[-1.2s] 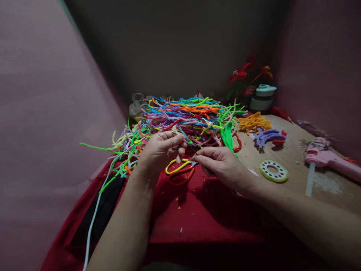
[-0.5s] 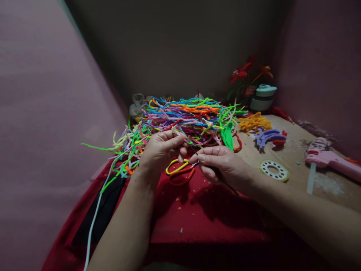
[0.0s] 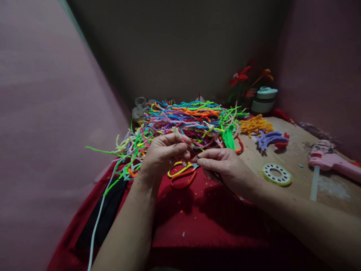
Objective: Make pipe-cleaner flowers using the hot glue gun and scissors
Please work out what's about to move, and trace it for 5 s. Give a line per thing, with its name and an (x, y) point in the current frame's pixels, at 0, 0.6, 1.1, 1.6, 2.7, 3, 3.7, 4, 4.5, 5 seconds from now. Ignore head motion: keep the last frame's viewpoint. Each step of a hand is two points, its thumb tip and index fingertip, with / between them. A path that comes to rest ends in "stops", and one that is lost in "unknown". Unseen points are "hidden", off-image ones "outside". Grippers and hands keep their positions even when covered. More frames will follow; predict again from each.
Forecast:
wire flower stem with pale stamens: (188, 145) (190, 143) (190, 143) (190, 144) (192, 144) (193, 144) (190, 144) (191, 144) (195, 142) (196, 143)
left hand: (188, 146)/(189, 143) (190, 142)/(189, 144) (185, 135)/(191, 143) (189, 137)/(193, 142) (193, 145)/(195, 150) (193, 145)/(197, 149) (192, 148)/(196, 153) (193, 149)/(197, 153) (198, 144)/(201, 152) (199, 146)/(203, 152)
right hand: (196, 160)/(194, 165) (197, 159)/(193, 168) (199, 157)/(192, 163) (199, 157)/(193, 163) (198, 159)/(203, 168) (201, 159)/(204, 164) (199, 162)/(191, 148) (199, 160)/(192, 145) (199, 158)/(196, 141) (198, 160)/(194, 146)

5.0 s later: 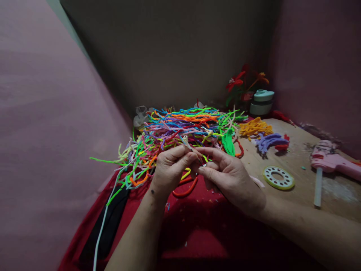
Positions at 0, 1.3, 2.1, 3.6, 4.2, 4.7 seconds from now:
wire flower stem with pale stamens: (194, 151) (193, 150) (204, 154) (205, 146) (179, 138) (184, 141)
left hand: (197, 154)/(202, 160) (195, 152)/(199, 162) (208, 161)/(207, 171) (210, 155)/(208, 156) (187, 142)/(184, 138) (190, 145)/(187, 144)
right hand: (197, 168)/(193, 153) (205, 153)/(196, 149) (208, 150)/(209, 151) (205, 147)/(207, 150) (270, 129)/(260, 129) (262, 132)/(259, 135)

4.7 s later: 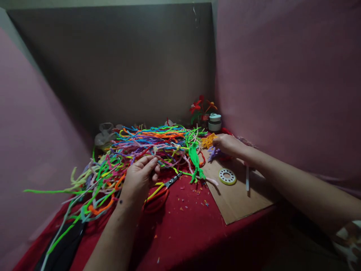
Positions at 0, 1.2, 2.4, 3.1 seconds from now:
wire flower stem with pale stamens: (155, 157) (184, 159) (154, 165) (146, 166)
purple pipe-cleaner petal: hidden (197, 151) (176, 145) (161, 146)
pink hot glue gun: (254, 161) (254, 161) (252, 141) (208, 157)
left hand: (160, 160)/(158, 160) (198, 165)/(194, 169) (177, 161)/(175, 161) (164, 158)/(163, 160)
right hand: (217, 145)/(215, 148) (205, 168)/(196, 158) (242, 155)/(236, 147) (200, 170)/(194, 164)

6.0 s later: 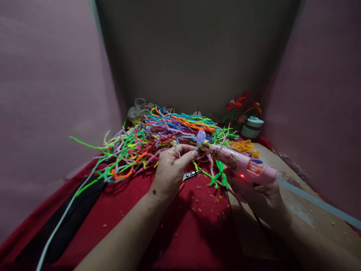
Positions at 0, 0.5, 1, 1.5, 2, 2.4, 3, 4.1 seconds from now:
wire flower stem with pale stamens: (177, 151) (175, 151) (170, 147) (178, 151) (184, 154) (186, 146) (202, 147) (206, 151)
purple pipe-cleaner petal: (200, 139) (199, 136) (200, 134) (212, 138) (223, 145) (226, 148) (231, 151) (230, 154)
pink hot glue gun: (246, 166) (248, 167) (303, 201) (300, 197) (311, 204) stops
left hand: (199, 152)/(198, 153) (198, 151)/(196, 152) (196, 152)/(193, 148) (206, 155)/(202, 155) (213, 164)/(211, 165) (198, 153)/(201, 147) (202, 148)/(201, 154) (206, 156)/(212, 164)
right hand: (229, 179)/(222, 162) (231, 180)/(226, 166) (304, 209)/(301, 193) (303, 197)/(290, 192) (213, 160)/(209, 156) (215, 155)/(213, 158) (218, 159)/(217, 162) (218, 163)/(218, 164)

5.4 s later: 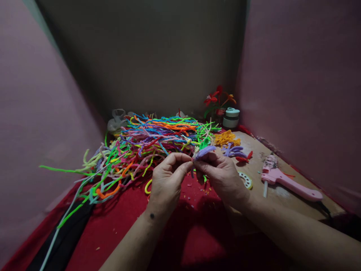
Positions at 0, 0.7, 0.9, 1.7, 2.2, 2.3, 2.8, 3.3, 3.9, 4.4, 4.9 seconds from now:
wire flower stem with pale stamens: (193, 159) (193, 160) (194, 160) (195, 163) (195, 161) (195, 161) (196, 161) (195, 159) (180, 153) (175, 151) (204, 166)
purple pipe-cleaner petal: (204, 152) (203, 153) (204, 153) (206, 155) (205, 153) (205, 152) (204, 151) (199, 151) (172, 143) (168, 143) (194, 152)
left hand: (193, 162)/(191, 162) (195, 165)/(189, 159) (196, 166)/(189, 160) (196, 167)/(189, 159) (196, 166)/(191, 160) (196, 165)/(192, 161) (196, 170)/(200, 169) (198, 167)/(201, 170) (188, 158)/(185, 160) (183, 153)/(180, 158) (208, 172)/(209, 175)
right hand: (195, 163)/(195, 165) (194, 164)/(195, 164) (194, 165)/(194, 164) (195, 166)/(193, 166) (195, 162)/(196, 169) (195, 161)/(197, 168) (197, 160)/(198, 164) (195, 158)/(200, 165) (208, 149)/(204, 148) (238, 142)/(234, 143) (222, 152)/(217, 152)

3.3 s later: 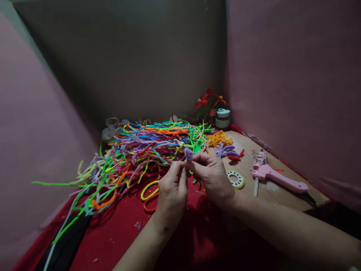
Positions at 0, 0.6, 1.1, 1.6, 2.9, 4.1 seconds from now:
wire flower stem with pale stamens: (186, 163) (171, 157) (167, 157) (193, 169) (179, 158) (161, 155)
purple pipe-cleaner petal: (188, 154) (162, 149) (158, 149) (183, 157) (168, 148) (149, 145)
purple pipe-cleaner petal: hidden hidden hidden (208, 167) (192, 154) (170, 148)
pink hot glue gun: (269, 172) (269, 172) (269, 172) (269, 172) hidden (206, 152)
left hand: (189, 170)/(192, 173) (179, 162)/(177, 165) (174, 158)/(171, 163) (197, 174)/(199, 178) (182, 166)/(182, 167) (165, 158)/(167, 164)
right hand: (184, 162)/(190, 168) (197, 152)/(194, 151) (229, 142)/(227, 143) (211, 154)/(207, 154) unknown

